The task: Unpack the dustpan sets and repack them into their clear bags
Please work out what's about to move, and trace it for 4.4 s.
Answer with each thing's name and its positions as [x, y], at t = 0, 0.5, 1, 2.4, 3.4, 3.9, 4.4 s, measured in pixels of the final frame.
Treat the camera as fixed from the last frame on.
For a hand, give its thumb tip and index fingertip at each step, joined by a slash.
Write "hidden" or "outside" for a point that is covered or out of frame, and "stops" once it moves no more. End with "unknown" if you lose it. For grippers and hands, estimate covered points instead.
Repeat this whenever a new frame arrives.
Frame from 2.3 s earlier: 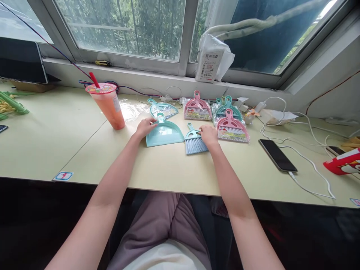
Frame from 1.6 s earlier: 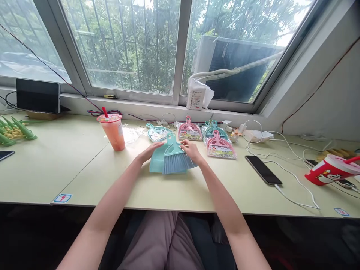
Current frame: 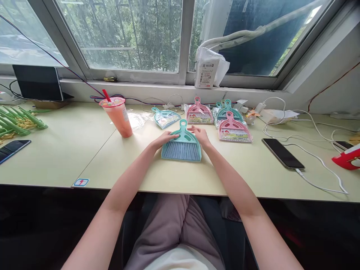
teal dustpan: [182, 146] [172, 127] [176, 129] [180, 124] [183, 125] [194, 125] [194, 123]
teal hand brush: [182, 143] [173, 125] [177, 129] [181, 122] [184, 124] [194, 124] [194, 121]
colorful paper label: [198, 139] [194, 141] [182, 141] [189, 131] [192, 129] [198, 129] [198, 127]
clear plastic bag: [139, 119] [139, 119] [139, 119] [139, 119] [138, 115] [163, 108] [162, 121]
left hand: [181, 136]/[179, 139] [171, 128]/[164, 124] [177, 132]/[171, 126] [180, 132]/[174, 120] [143, 122]/[142, 121] [151, 119]/[158, 118] [168, 133]/[166, 126]
right hand: [191, 125]/[188, 129] [198, 135]/[195, 132] [183, 134]/[183, 135] [185, 130]/[188, 128] [187, 128]/[191, 127] [196, 130]/[199, 128] [197, 129]/[200, 125]

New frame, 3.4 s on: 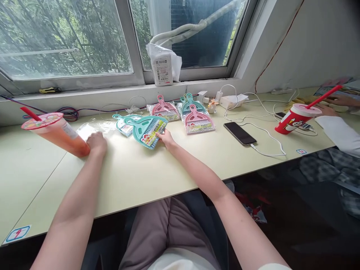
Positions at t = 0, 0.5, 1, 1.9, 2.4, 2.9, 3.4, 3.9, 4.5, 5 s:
teal dustpan: [147, 130] [159, 127] [159, 125] [149, 138] [143, 134] [144, 127] [145, 126] [145, 128] stops
teal hand brush: [147, 128] [159, 125] [158, 123] [149, 137] [142, 132] [142, 126] [143, 123] [143, 126] [144, 126] [140, 125]
colorful paper label: [154, 133] [162, 130] [160, 129] [152, 138] [146, 137] [146, 132] [147, 131] [145, 133] [146, 135] [143, 135]
clear plastic bag: [96, 130] [117, 117] [123, 130] [117, 132] [118, 127] [117, 120] [131, 118] [132, 121] stops
left hand: [103, 136]/[103, 135] [106, 132]/[114, 129] [134, 142]/[131, 135] [117, 138]/[118, 134] [122, 134]/[122, 127] [94, 125]/[89, 122] [129, 130]/[126, 122] [133, 133]/[134, 126] [143, 139]/[140, 131] [140, 139]/[138, 129]
right hand: [152, 132]/[157, 130] [163, 131]/[165, 128] [162, 130]/[165, 126] [157, 137]/[158, 133] [151, 135]/[153, 131] [149, 133]/[152, 130] [149, 133]/[153, 131] [151, 134]/[153, 131] [153, 134]/[156, 129] [150, 129]/[153, 125]

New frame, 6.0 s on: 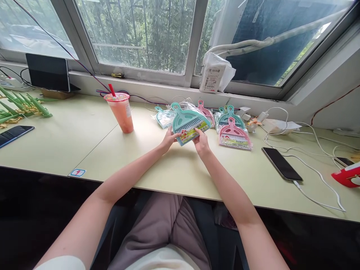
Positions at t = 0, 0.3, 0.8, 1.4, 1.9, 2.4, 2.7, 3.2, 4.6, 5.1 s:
teal dustpan: [188, 124] [191, 125] [194, 126] [196, 126] [194, 126] [206, 120] [210, 117] [209, 121] [188, 122] [188, 123]
teal hand brush: [188, 123] [191, 123] [194, 125] [196, 124] [194, 123] [206, 119] [210, 116] [209, 120] [187, 120] [187, 121]
colorful paper label: [192, 132] [195, 133] [197, 133] [207, 128] [208, 127] [208, 130] [212, 127] [211, 131] [190, 133] [191, 132]
clear plastic bag: [187, 119] [190, 119] [193, 119] [197, 119] [195, 119] [205, 115] [209, 113] [209, 118] [188, 124] [188, 125]
left hand: [182, 134]/[178, 123] [186, 136]/[181, 124] [182, 130]/[162, 116] [197, 128]/[202, 124] [201, 129]/[206, 124] [193, 132]/[199, 125] [197, 127]/[191, 113] [200, 129]/[204, 132] [182, 129]/[180, 127] [184, 131]/[181, 128]
right hand: [195, 128]/[196, 127] [199, 127]/[198, 127] [202, 125]/[203, 125] [203, 125]/[203, 127] [203, 126]/[203, 127] [215, 123]/[213, 123] [219, 123]/[219, 121] [217, 126]/[215, 125] [196, 128]/[195, 126] [190, 132]/[192, 128]

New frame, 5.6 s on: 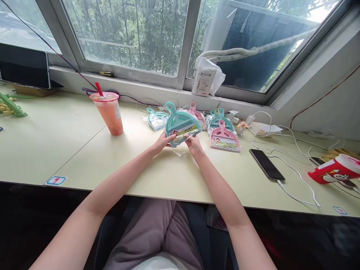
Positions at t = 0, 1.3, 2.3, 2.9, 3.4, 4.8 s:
teal dustpan: [181, 126] [166, 124] [173, 128] [174, 129] [178, 127] [194, 120]
teal hand brush: [181, 124] [166, 122] [173, 126] [174, 128] [178, 126] [194, 119]
colorful paper label: [184, 136] [169, 129] [175, 135] [176, 137] [179, 135] [196, 126]
clear plastic bag: [182, 127] [167, 124] [173, 129] [175, 131] [178, 129] [195, 121]
left hand: [177, 135]/[176, 131] [161, 130]/[163, 128] [167, 136]/[167, 135] [170, 137]/[170, 135] [172, 135]/[170, 130] unknown
right hand: [185, 135]/[188, 132] [189, 134]/[190, 123] [189, 133]/[187, 131] [188, 134]/[188, 128] [191, 133]/[189, 130] [186, 137]/[188, 128]

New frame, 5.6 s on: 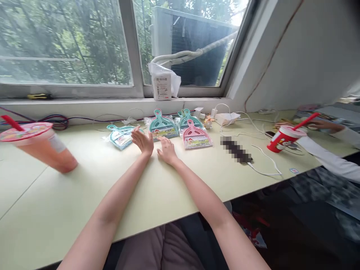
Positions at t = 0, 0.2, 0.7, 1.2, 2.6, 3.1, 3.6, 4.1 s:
teal dustpan: [121, 136] [121, 136] [122, 138] [124, 141] [135, 139] [136, 143] [139, 154] [139, 159]
teal hand brush: [121, 135] [121, 135] [122, 137] [124, 139] [134, 137] [135, 142] [138, 153] [138, 156]
colorful paper label: [125, 141] [125, 141] [122, 146] [119, 151] [135, 158] [133, 159] [140, 162] [140, 165]
clear plastic bag: [121, 137] [121, 137] [122, 140] [124, 143] [135, 142] [135, 146] [138, 157] [131, 165]
left hand: [149, 131]/[140, 126] [122, 137]/[112, 133] unknown
right hand: [157, 149]/[155, 138] [155, 152]/[150, 144] [153, 153]/[148, 154] [150, 150]/[145, 140] [147, 147]/[152, 142] [144, 150]/[148, 148] [147, 151]/[149, 147] [146, 154]/[147, 150]

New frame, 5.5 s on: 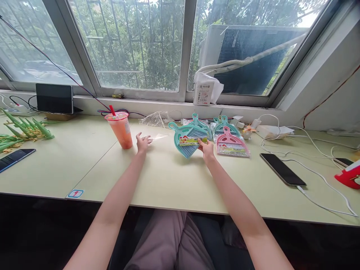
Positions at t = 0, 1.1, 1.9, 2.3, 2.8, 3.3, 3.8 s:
teal dustpan: [188, 139] [162, 135] [180, 138] [178, 141] [158, 129] [162, 141] [166, 152]
teal hand brush: [187, 137] [162, 134] [181, 138] [184, 140] [187, 140] [205, 142] [197, 158]
colorful paper label: [192, 141] [195, 158] [194, 159] stops
clear plastic bag: [154, 127] [160, 134] stops
left hand: [147, 138]/[143, 133] [149, 132]/[149, 141] [175, 147]/[172, 143] [177, 147]/[172, 146] [142, 130]/[146, 137] unknown
right hand: [196, 138]/[199, 139] [200, 149]/[199, 148] [179, 144]/[181, 135] [179, 145]/[183, 138] [185, 138]/[185, 134] [201, 130]/[197, 134] [194, 150]/[197, 151]

